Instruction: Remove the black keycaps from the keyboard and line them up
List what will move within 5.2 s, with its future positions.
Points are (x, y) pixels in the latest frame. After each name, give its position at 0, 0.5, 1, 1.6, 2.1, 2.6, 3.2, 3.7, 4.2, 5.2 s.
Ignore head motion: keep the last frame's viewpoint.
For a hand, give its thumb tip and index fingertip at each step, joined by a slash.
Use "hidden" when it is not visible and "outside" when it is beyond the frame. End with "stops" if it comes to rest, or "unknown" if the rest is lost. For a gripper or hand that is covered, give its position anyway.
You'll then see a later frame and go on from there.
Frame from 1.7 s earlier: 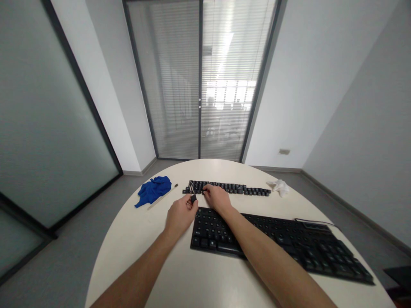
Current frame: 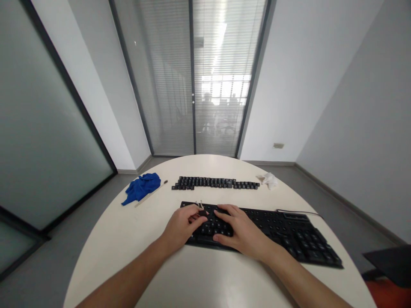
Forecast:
black binder clip: (203, 213) (204, 215) (208, 220) (205, 213) (203, 212) (203, 213) (205, 220) (204, 224) (205, 221) (194, 208)
black keycap: hidden hidden hidden hidden hidden hidden (214, 225) (215, 221) (225, 211) (215, 203)
left hand: (206, 217)/(207, 217) (207, 219)/(207, 219) (210, 224)/(210, 224) (207, 217)/(205, 224) (207, 215)/(206, 220) (208, 217)/(208, 219) (211, 224)/(214, 223) (211, 226)/(216, 226) (209, 223)/(213, 221) (199, 209)/(201, 210)
right hand: (215, 238)/(213, 211) (212, 242)/(210, 214) (213, 242)/(211, 214) (213, 236)/(208, 221) (213, 236)/(208, 223) (215, 230)/(209, 222) (217, 230)/(211, 225) (217, 222)/(211, 220) (227, 212)/(222, 210) (217, 202)/(215, 202)

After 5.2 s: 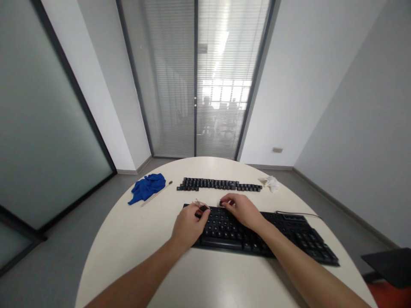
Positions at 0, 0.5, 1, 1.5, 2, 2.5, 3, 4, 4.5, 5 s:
black keyboard: (256, 232) (256, 232) (256, 232) (256, 232) (256, 232) (250, 228) stops
black keycap: (222, 204) (206, 193) (201, 189) stops
left hand: (207, 209)/(209, 211) (207, 209)/(208, 212) (206, 209)/(207, 211) (207, 209)/(208, 212) (208, 209)/(208, 211) (209, 210)/(210, 212) (212, 214)/(211, 217) (213, 211)/(212, 213) (214, 214)/(216, 215) (214, 214)/(218, 216)
right hand: (224, 203)/(221, 203) (209, 189)/(208, 191) (205, 187)/(203, 190) (203, 188)/(202, 187) (218, 214)/(219, 208) (215, 234)/(215, 208) (215, 234)/(214, 209) (216, 231)/(214, 218) (218, 224)/(214, 216) (218, 219)/(213, 215)

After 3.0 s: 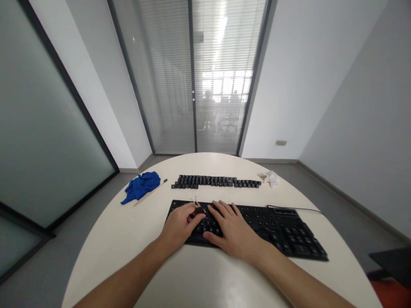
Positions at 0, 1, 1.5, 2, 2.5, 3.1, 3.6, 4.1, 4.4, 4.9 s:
black keycap: hidden hidden hidden (209, 216) (209, 214) (214, 204) (211, 197) (201, 189) stops
left hand: (203, 214)/(202, 217) (204, 211)/(204, 213) (204, 215)/(207, 216) (204, 215)/(208, 216) (204, 214)/(208, 216) (206, 218)/(209, 218) (199, 208)/(197, 216) (197, 208)/(195, 216) stops
right hand: (205, 235)/(207, 208) (207, 232)/(206, 217) (209, 225)/(205, 216) (209, 219)/(205, 215) (209, 218)/(204, 212) (214, 205)/(212, 203) (214, 196)/(211, 194) (203, 188)/(201, 188) stops

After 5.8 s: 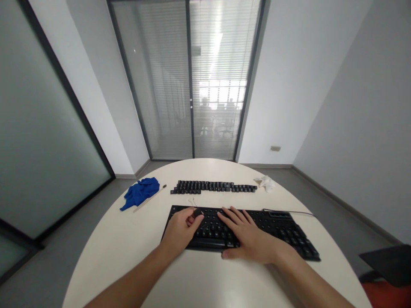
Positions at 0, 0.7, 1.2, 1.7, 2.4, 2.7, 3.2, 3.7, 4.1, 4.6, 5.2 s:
black binder clip: (197, 212) (203, 218) (205, 218) (203, 212) (202, 215) (202, 219) (202, 221) (201, 219) (199, 215) (198, 213) (201, 217)
left hand: (203, 215)/(201, 221) (206, 220)/(208, 221) (207, 221)/(207, 225) (205, 217)/(204, 227) (207, 219)/(211, 220) (208, 222)/(212, 223) (207, 223)/(212, 223) (206, 222)/(210, 221) (206, 219)/(209, 218) (205, 219)/(208, 216) (208, 222)/(210, 220)
right hand: (225, 260)/(218, 213) (218, 254)/(212, 212) (217, 257)/(211, 215) (211, 235)/(205, 223) (212, 231)/(207, 224) (214, 234)/(208, 227) (216, 233)/(212, 227) (215, 230)/(211, 224) (216, 228)/(211, 221) (215, 233)/(209, 225) (215, 225)/(208, 218)

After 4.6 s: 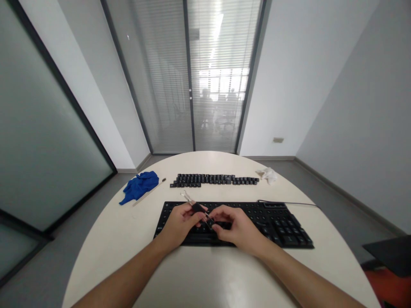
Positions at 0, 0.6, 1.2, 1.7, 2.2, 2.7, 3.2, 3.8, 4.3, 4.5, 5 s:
black keycap: (210, 222) (211, 216) (213, 213) (218, 210) (217, 200) (206, 187) (203, 185) stops
right hand: (214, 228)/(208, 220) (215, 220)/(207, 213) (214, 213)/(209, 209) (223, 211)/(215, 210) (220, 203)/(215, 200) (209, 188)/(207, 186) (206, 186)/(204, 184) (207, 186)/(204, 182) (219, 216)/(219, 203) (222, 247)/(217, 203) unknown

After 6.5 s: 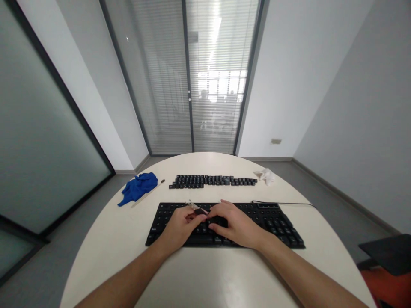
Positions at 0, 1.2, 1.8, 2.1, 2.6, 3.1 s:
black binder clip: (199, 211) (201, 218) (205, 226) stops
black keycap: hidden (210, 214) (217, 202) (216, 200) (208, 184) (205, 186)
left hand: (205, 215)/(208, 216) (207, 218)/(211, 217) (202, 226)/(214, 224) stops
right hand: (211, 226)/(207, 219) (211, 216)/(208, 212) (219, 205)/(215, 202) (218, 201)/(213, 199) (209, 183)/(207, 182) (209, 184)/(205, 184)

